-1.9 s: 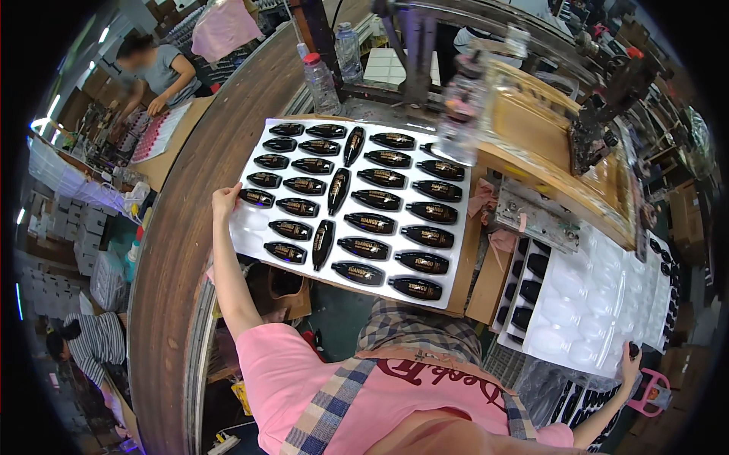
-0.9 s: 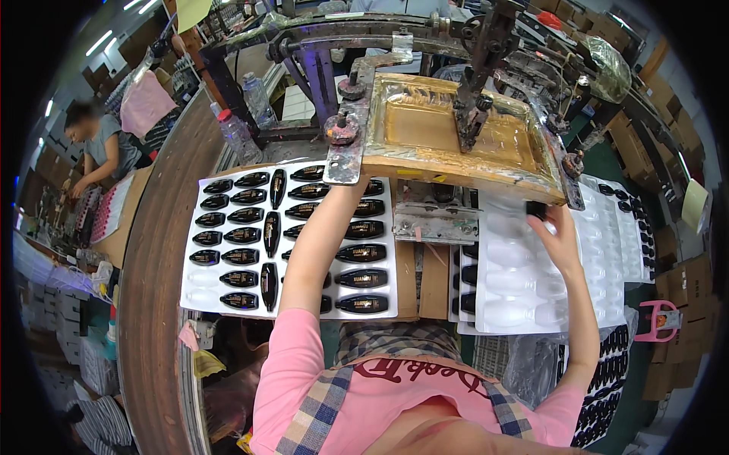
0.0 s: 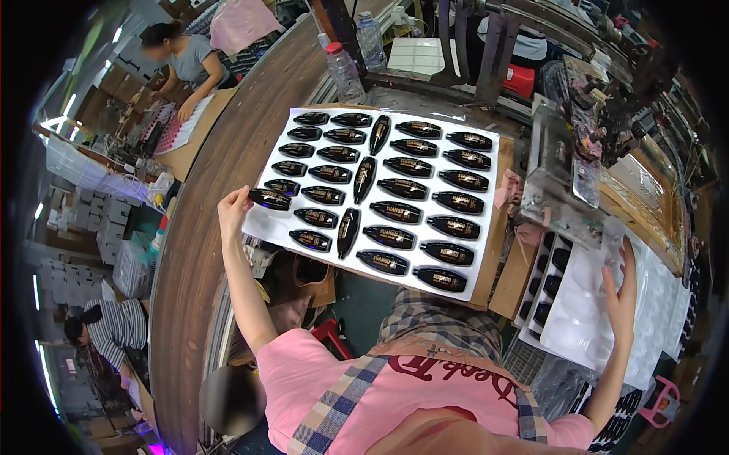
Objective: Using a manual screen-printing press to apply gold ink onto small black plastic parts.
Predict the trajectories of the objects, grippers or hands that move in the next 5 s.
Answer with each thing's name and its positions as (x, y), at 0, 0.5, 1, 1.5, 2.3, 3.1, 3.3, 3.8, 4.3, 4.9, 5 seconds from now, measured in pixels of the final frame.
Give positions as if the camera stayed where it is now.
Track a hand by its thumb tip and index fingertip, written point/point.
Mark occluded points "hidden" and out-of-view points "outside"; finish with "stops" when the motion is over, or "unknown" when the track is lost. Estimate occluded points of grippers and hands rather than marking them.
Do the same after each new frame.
white tray of gold-printed black parts: (370, 193) (370, 193) (370, 193) (370, 193) (366, 196) (346, 197) (307, 201) (233, 227) (204, 244) (209, 207) (210, 203)
black oval plastic part: (282, 185) (282, 185) (282, 185) (282, 185) (282, 185) (268, 188) (239, 201) (193, 264) (183, 291) (201, 255) (202, 254)
black oval plastic part: (270, 199) (276, 205) (276, 205) (276, 205) (276, 205) (262, 208) (234, 219) (195, 278) (187, 301) (209, 260) (212, 259)
black oval plastic part: hidden hidden hidden hidden (268, 226) (255, 228) (227, 239) (194, 294) (188, 312) (215, 268) (219, 266)
left hand: (247, 186)/(252, 190) (252, 180)/(248, 180) (516, 150)/(518, 135) (498, 98)/(499, 84) (246, 220)/(246, 217) (236, 228)/(247, 228) (213, 240)/(222, 238) (189, 304)/(193, 299) (187, 325)/(190, 321) (211, 286)/(213, 281) (215, 285)/(217, 281)
right hand: (610, 268)/(627, 241) (618, 290)/(635, 265) (597, 342)/(607, 306) (559, 373)/(555, 337) (482, 296)/(478, 283) (466, 282)/(459, 273) (434, 265)/(427, 259) (331, 221)/(326, 219) (277, 194)/(276, 198) (286, 175)/(282, 175) (297, 185)/(293, 185)

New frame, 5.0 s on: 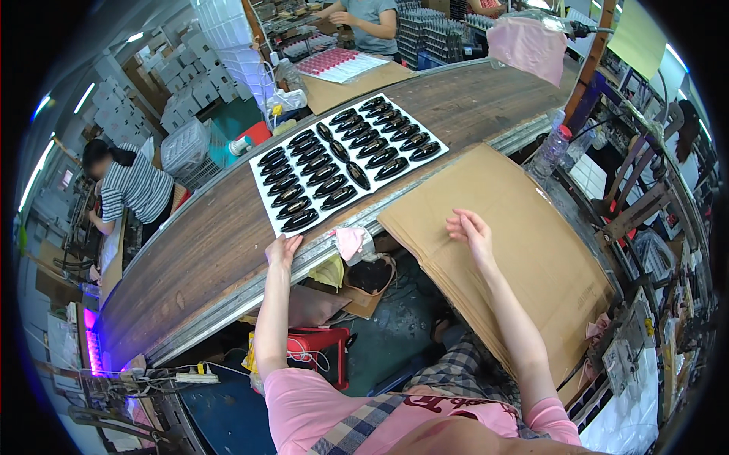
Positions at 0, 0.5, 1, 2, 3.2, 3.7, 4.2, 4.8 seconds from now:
white tray of gold-printed black parts: (344, 159) (336, 162) (327, 169) (391, 257) stops
white molded plastic tray: (627, 415) (627, 415) (627, 415) outside outside (591, 273) (462, 243) (505, 275)
left hand: (283, 235)/(287, 233) (274, 242)/(278, 240) (282, 237)/(291, 237) (548, 425)/(540, 424) outside/(611, 435) (442, 286)/(441, 261) (401, 284)/(397, 265) (462, 345)/(456, 356)
right hand: (464, 216)/(455, 212) (504, 326)/(493, 319) (525, 378)/(517, 369) outside outside (566, 418)/(573, 399) (581, 423)/(583, 419) (612, 433)/(629, 421)

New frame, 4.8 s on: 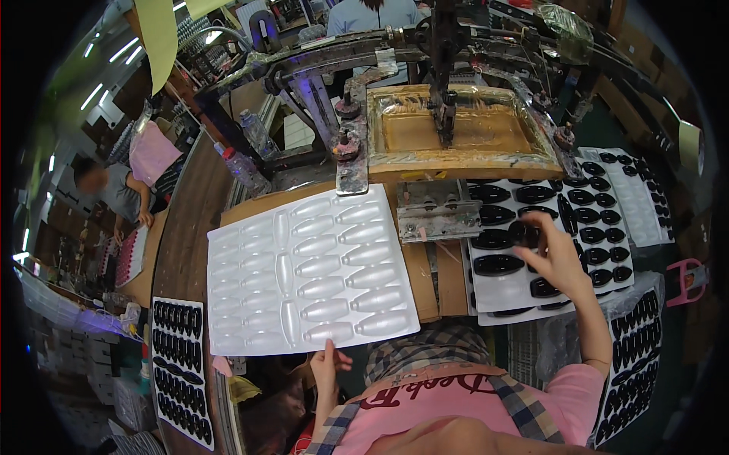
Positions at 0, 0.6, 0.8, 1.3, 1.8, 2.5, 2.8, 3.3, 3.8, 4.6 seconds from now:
black oval plastic part: (524, 234) (449, 191) (452, 190) hidden hidden hidden hidden (350, 191) hidden hidden
black oval plastic part: (498, 265) (498, 265) (498, 265) (498, 265) (490, 264) (527, 197) (508, 186) hidden hidden hidden
left hand: (331, 345)/(341, 352) (363, 212)/(358, 204) (366, 212)/(361, 204) (365, 215)/(360, 208) (361, 216)/(356, 206) (375, 157)/(373, 147) (394, 134)/(393, 125) (325, 188)/(326, 186) (330, 200)/(326, 195) (354, 140)/(356, 136)
right hand: (523, 253)/(529, 221) (436, 210)/(435, 178) (440, 200)/(445, 175) (484, 202)/(487, 187) (495, 280)/(495, 255) (524, 218)/(526, 183) (493, 194)/(495, 171) (448, 201)/(453, 181) (498, 247)/(499, 223) (443, 197)/(446, 168)

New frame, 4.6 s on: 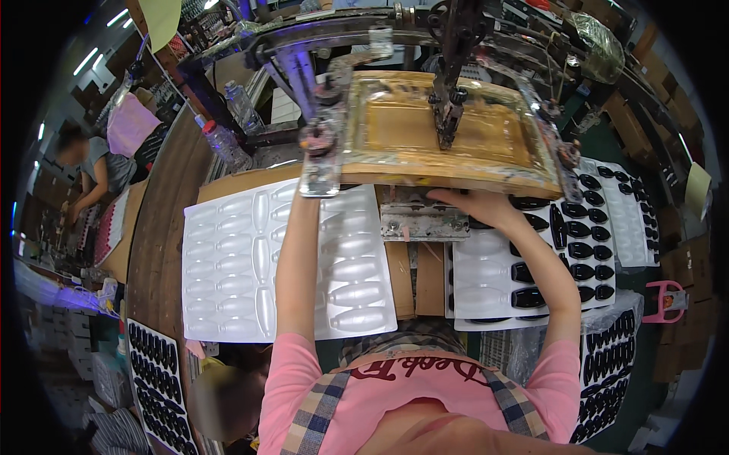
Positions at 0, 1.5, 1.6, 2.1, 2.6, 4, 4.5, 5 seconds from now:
black oval plastic part: hidden hidden (338, 169) (345, 218) stops
black oval plastic part: (480, 223) (441, 193) (446, 195) hidden hidden (348, 244) stops
black oval plastic part: hidden hidden hidden hidden (512, 204) hidden hidden (325, 199)
black oval plastic part: hidden hidden hidden hidden hidden hidden (506, 205) (436, 197)
left hand: (347, 125)/(350, 120) (335, 134)/(339, 128) (311, 158)/(315, 155) (319, 212)/(316, 224) (360, 171)/(356, 158) (324, 239)/(315, 249) (387, 156)/(388, 147) (292, 196)/(295, 192)
right hand: (438, 199)/(444, 167) (432, 199)/(440, 168) (429, 201)/(437, 173) (485, 213)/(486, 187) (505, 215)/(512, 180) (488, 185)/(489, 159) (497, 213)/(506, 190) (423, 205)/(425, 178)

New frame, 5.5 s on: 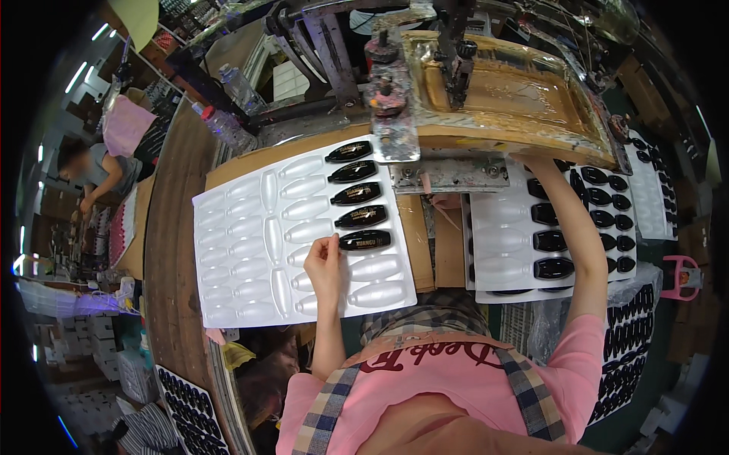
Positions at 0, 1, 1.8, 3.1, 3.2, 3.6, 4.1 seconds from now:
black oval plastic part: (424, 189) (368, 243) (371, 262) (371, 269) stops
black oval plastic part: hidden (529, 166) hidden (333, 177) (346, 234) (376, 292) (375, 294)
black oval plastic part: (554, 268) (554, 268) (554, 268) (455, 158) (453, 158) hidden hidden
left hand: (335, 237)/(339, 243) (395, 93)/(397, 86) (340, 262)/(343, 263) (293, 171)/(292, 159) (303, 228)/(305, 219) (347, 299)/(346, 292) (339, 258)/(338, 247)
right hand: (501, 135)/(504, 112) (517, 176)/(525, 149) (539, 228)/(538, 209) (444, 172)/(452, 142) (459, 181)/(468, 144) (539, 223)/(540, 206) (557, 252)/(562, 227)

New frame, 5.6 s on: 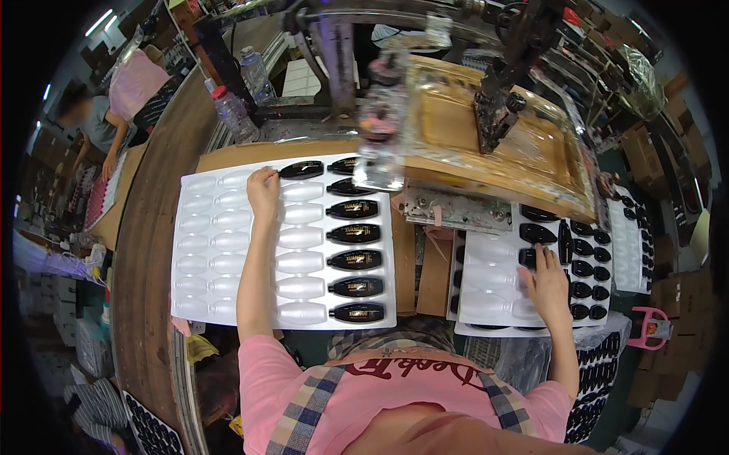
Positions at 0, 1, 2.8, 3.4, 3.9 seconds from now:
black oval plastic part: hidden (339, 152) (303, 191) stops
black oval plastic part: (531, 258) (462, 195) hidden (289, 212) (306, 212)
black oval plastic part: (536, 233) (536, 233) (508, 200) hidden hidden
left hand: (275, 176)/(273, 171) (304, 131)/(308, 125) (390, 109)/(393, 97) (261, 209)/(260, 206) (291, 195)/(288, 181)
right hand: (528, 273)/(543, 243) (458, 203)/(466, 179) (483, 201)/(491, 177) (512, 204)/(518, 190) (543, 228)/(552, 210)

